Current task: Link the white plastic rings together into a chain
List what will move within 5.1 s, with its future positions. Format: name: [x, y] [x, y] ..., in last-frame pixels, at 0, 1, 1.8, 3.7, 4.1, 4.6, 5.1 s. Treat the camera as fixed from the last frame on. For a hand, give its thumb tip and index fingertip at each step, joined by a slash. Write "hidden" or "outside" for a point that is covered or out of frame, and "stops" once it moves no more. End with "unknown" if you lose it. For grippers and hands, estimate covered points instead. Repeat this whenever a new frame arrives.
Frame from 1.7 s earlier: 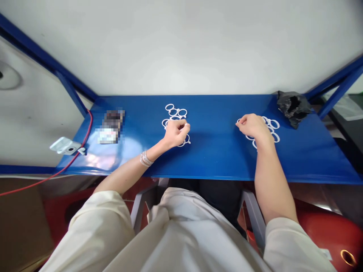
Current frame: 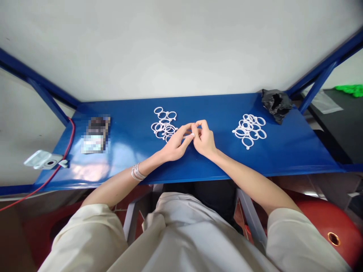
white plastic ring: [239, 132] [233, 125] [191, 133] hidden hidden hidden hidden
white plastic ring: [244, 124] [244, 124] [244, 124] hidden [238, 123] [190, 134] [192, 129]
left hand: [194, 136]/[197, 128] [180, 127]/[178, 132] [190, 134]/[189, 132] unknown
right hand: [190, 124]/[194, 129] [229, 126]/[232, 129] [187, 134]/[190, 134] [230, 121]/[228, 118] [243, 121]/[236, 119] [191, 129]/[191, 133] [193, 125]/[197, 131]

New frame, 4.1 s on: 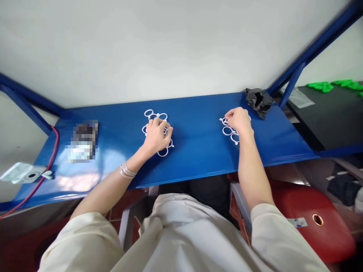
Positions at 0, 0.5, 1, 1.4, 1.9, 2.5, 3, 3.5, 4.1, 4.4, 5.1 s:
white plastic ring: [226, 121] [179, 133] [180, 128] [179, 129] [172, 125] hidden hidden hidden hidden hidden hidden
white plastic ring: [227, 119] [227, 119] [227, 119] [227, 119] [227, 119] [222, 115] [207, 117] [196, 118] [172, 133] [174, 136] [178, 132]
left hand: [171, 128]/[170, 129] [182, 132]/[179, 132] [182, 131]/[178, 137] [180, 128]/[176, 135] [175, 123]/[179, 129] [168, 127]/[161, 136] [169, 127]/[170, 133] [169, 130]/[167, 137] [181, 133]/[180, 134] [183, 137]/[171, 144] [182, 134]/[183, 128]
right hand: [230, 118]/[224, 117] [182, 129]/[183, 133] [183, 125]/[188, 131] [180, 128]/[185, 135] [199, 113]/[198, 112] [223, 117]/[221, 118] [211, 118]/[212, 119] [201, 120]/[205, 121] [180, 133]/[182, 133] [178, 138]/[181, 140] [180, 134]/[180, 134]

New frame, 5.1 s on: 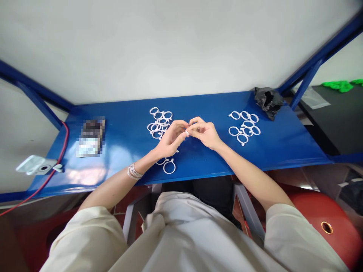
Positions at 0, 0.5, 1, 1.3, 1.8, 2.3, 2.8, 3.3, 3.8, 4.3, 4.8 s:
white plastic ring: [235, 115] [234, 115] [211, 113] [186, 126] [188, 131] [188, 129] [175, 124] hidden hidden hidden hidden
white plastic ring: [245, 115] [245, 115] [245, 115] [245, 115] [245, 115] [245, 115] [245, 115] [238, 110] [232, 106] [185, 131] [186, 134]
left hand: [188, 133]/[189, 127] [177, 129]/[165, 138] [176, 127]/[174, 123] [188, 134]/[186, 128] [190, 134]/[188, 138] [188, 130]/[186, 125] [175, 119]/[178, 130] [178, 128]/[168, 136] [176, 127]/[169, 136] [186, 130]/[185, 129] [184, 134]/[179, 144]
right hand: [185, 133]/[186, 133] [233, 118]/[231, 114] [211, 113]/[214, 104] [188, 129]/[186, 121] [190, 130]/[186, 134] [185, 128]/[179, 131] [213, 114]/[215, 111] unknown

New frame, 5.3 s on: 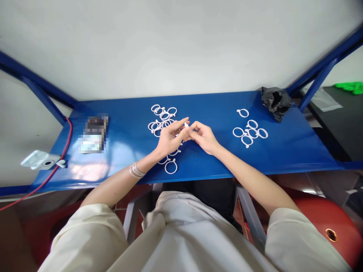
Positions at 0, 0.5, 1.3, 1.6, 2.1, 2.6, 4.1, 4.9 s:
white plastic ring: [244, 113] [244, 113] [239, 115] [238, 116] [203, 124] [191, 136] hidden hidden
white plastic ring: [252, 124] [252, 124] [252, 124] [252, 124] [252, 124] [252, 124] [252, 124] [234, 122]
left hand: [189, 129]/[190, 119] [180, 120]/[184, 127] [181, 119]/[177, 129] [181, 121]/[176, 130] [184, 130]/[177, 126] [194, 137]/[188, 143] [179, 120]/[174, 129] [180, 122]/[173, 133]
right hand: [187, 129]/[190, 132] [217, 114]/[216, 112] [236, 117]/[237, 119] [237, 118]/[237, 118] [202, 119]/[205, 122] [194, 133]/[196, 136] [246, 120]/[247, 115] [230, 121]/[233, 118]

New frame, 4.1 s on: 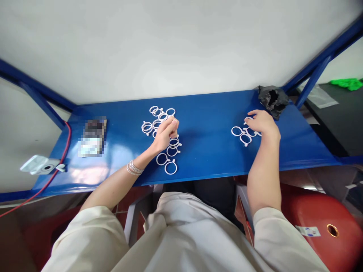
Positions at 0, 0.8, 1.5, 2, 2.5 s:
white plastic ring: [249, 121] [233, 121] [232, 120] [232, 121] [219, 121]
left hand: [177, 121]/[173, 130] [178, 123]/[171, 133] [182, 132]/[180, 134] [180, 134]/[177, 139] [183, 130]/[178, 126]
right hand: [244, 119]/[245, 114] [228, 121]/[231, 117] [227, 121]/[230, 118] [227, 122]/[229, 119] [218, 116]/[218, 118]

